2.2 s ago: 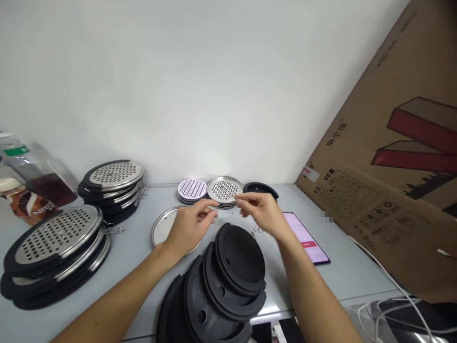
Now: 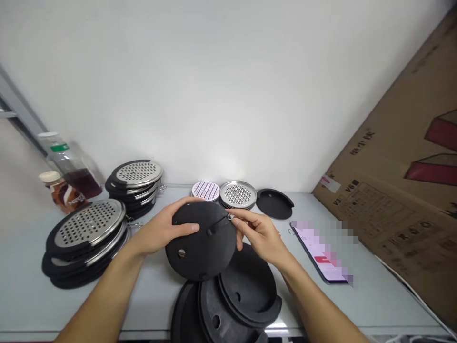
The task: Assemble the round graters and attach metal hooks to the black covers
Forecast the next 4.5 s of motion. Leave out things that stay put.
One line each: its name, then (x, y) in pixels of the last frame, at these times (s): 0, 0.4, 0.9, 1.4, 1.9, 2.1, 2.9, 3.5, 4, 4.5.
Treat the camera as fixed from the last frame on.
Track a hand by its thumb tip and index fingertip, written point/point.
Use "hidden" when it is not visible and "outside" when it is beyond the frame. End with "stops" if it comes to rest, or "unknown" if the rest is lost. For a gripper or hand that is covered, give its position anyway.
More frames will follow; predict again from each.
round black cover: (201, 239) (197, 244) (201, 244) (209, 236) (219, 245) (220, 231) (303, 202) (308, 201) stops
small metal hook with ring: (230, 217) (227, 219) (230, 216) (234, 206) (240, 209) (275, 188) (381, 189) (289, 189) (230, 213) (227, 218)
left hand: (201, 224)/(203, 201) (196, 224)/(200, 209) (201, 229)/(208, 206) (205, 220)/(207, 197) (218, 231)/(220, 206) (213, 220)/(212, 196) (339, 225)/(339, 221) (282, 183)/(290, 186) (226, 215)/(229, 219) (224, 220)/(227, 220)
right hand: (235, 218)/(225, 209) (238, 228)/(226, 213) (240, 227)/(228, 210) (242, 210)/(238, 212) (241, 209)/(238, 209) (287, 192)/(281, 193) (399, 196)/(395, 199) (302, 186)/(298, 190) (236, 213)/(235, 216) (232, 221)/(228, 216)

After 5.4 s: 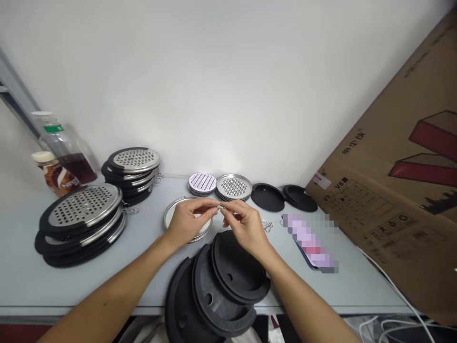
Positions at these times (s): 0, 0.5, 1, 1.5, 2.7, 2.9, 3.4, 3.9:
round black cover: (241, 268) (241, 268) (241, 268) (241, 268) (242, 255) (232, 216) (205, 197) (211, 210)
small metal hook with ring: (220, 207) (220, 205) (221, 205) (228, 207) (239, 212) hidden hidden hidden
left hand: (217, 210)/(221, 205) (216, 210)/(219, 206) (217, 209)/(221, 204) (221, 217)/(229, 215) (221, 273)/(254, 275) (227, 225)/(234, 214) (202, 194)/(198, 182) (202, 203)/(204, 182)
right hand: (223, 210)/(216, 204) (225, 212)/(217, 203) (221, 207)/(216, 204) (230, 199)/(225, 201) (243, 214)/(238, 213) (246, 194)/(238, 203) (237, 202)/(235, 190) (248, 196)/(249, 185)

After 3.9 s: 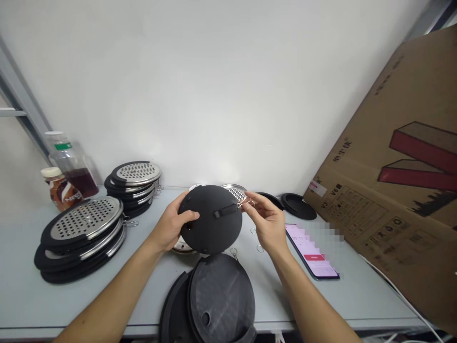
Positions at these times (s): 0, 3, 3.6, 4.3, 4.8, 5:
round black cover: (210, 219) (230, 240) (216, 243) (211, 230) (205, 241) (207, 240)
small metal hook with ring: (243, 203) hidden (229, 204) (232, 202) (227, 209) (228, 209)
left hand: (201, 212)/(202, 191) (237, 221)/(249, 217) (234, 195)/(234, 199) (219, 202)/(222, 195) (208, 213)/(213, 203) (210, 213)/(216, 202)
right hand: (244, 204)/(245, 193) (240, 204)/(239, 198) (233, 209)/(231, 202) (234, 208)/(230, 200) (235, 215)/(226, 207) (235, 214)/(228, 209)

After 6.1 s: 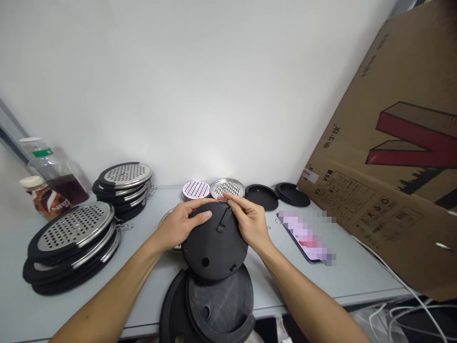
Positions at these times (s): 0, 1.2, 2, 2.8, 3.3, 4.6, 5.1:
round black cover: (215, 240) hidden (262, 193) stops
small metal hook with ring: (225, 199) (272, 181) (207, 219) (205, 225) (206, 222) (209, 217) (213, 211)
right hand: (229, 201)/(222, 194) (275, 179)/(274, 178) (209, 219)/(208, 215) (207, 226)/(206, 222) (208, 224)/(204, 217) (211, 219)/(210, 213) (217, 215)/(209, 208)

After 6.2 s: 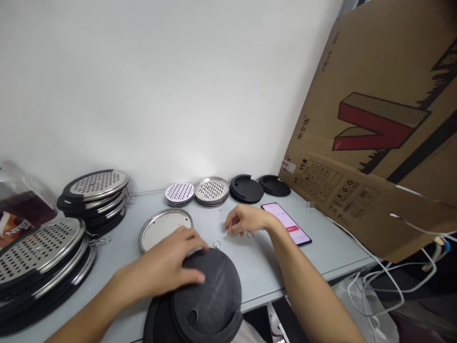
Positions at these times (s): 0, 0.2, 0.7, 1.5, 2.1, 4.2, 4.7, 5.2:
round black cover: (207, 293) (209, 294) (220, 230) (153, 186) (172, 202) hidden hidden (199, 238)
round black cover: (160, 319) (160, 319) (160, 319) (191, 317) (209, 273) stops
small metal hook with ring: (216, 245) hidden hidden hidden (209, 205) hidden (200, 201) (209, 196)
left hand: (203, 279)/(211, 251) outside/(213, 317) (200, 248)/(220, 236) (125, 185)/(135, 175) (151, 195)/(159, 187) unknown
right hand: (232, 234)/(228, 232) (215, 253)/(208, 244) (220, 208)/(213, 208) (199, 278)/(196, 266) (209, 208)/(209, 208) unknown

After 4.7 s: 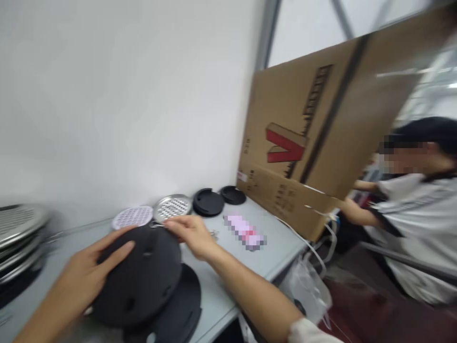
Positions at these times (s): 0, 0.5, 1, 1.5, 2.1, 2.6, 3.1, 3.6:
round black cover: hidden (158, 268) (236, 188) (234, 190) (229, 195) stops
small metal hook with ring: (157, 225) (167, 217) (273, 199) (249, 207) (151, 229) (153, 243) (146, 245) (150, 244)
right hand: (162, 225)/(157, 225) (178, 210)/(173, 212) (278, 197)/(278, 198) (253, 203)/(253, 206) (153, 221)/(152, 226) (156, 234)/(161, 239) (150, 249)/(145, 247) (158, 247)/(143, 240)

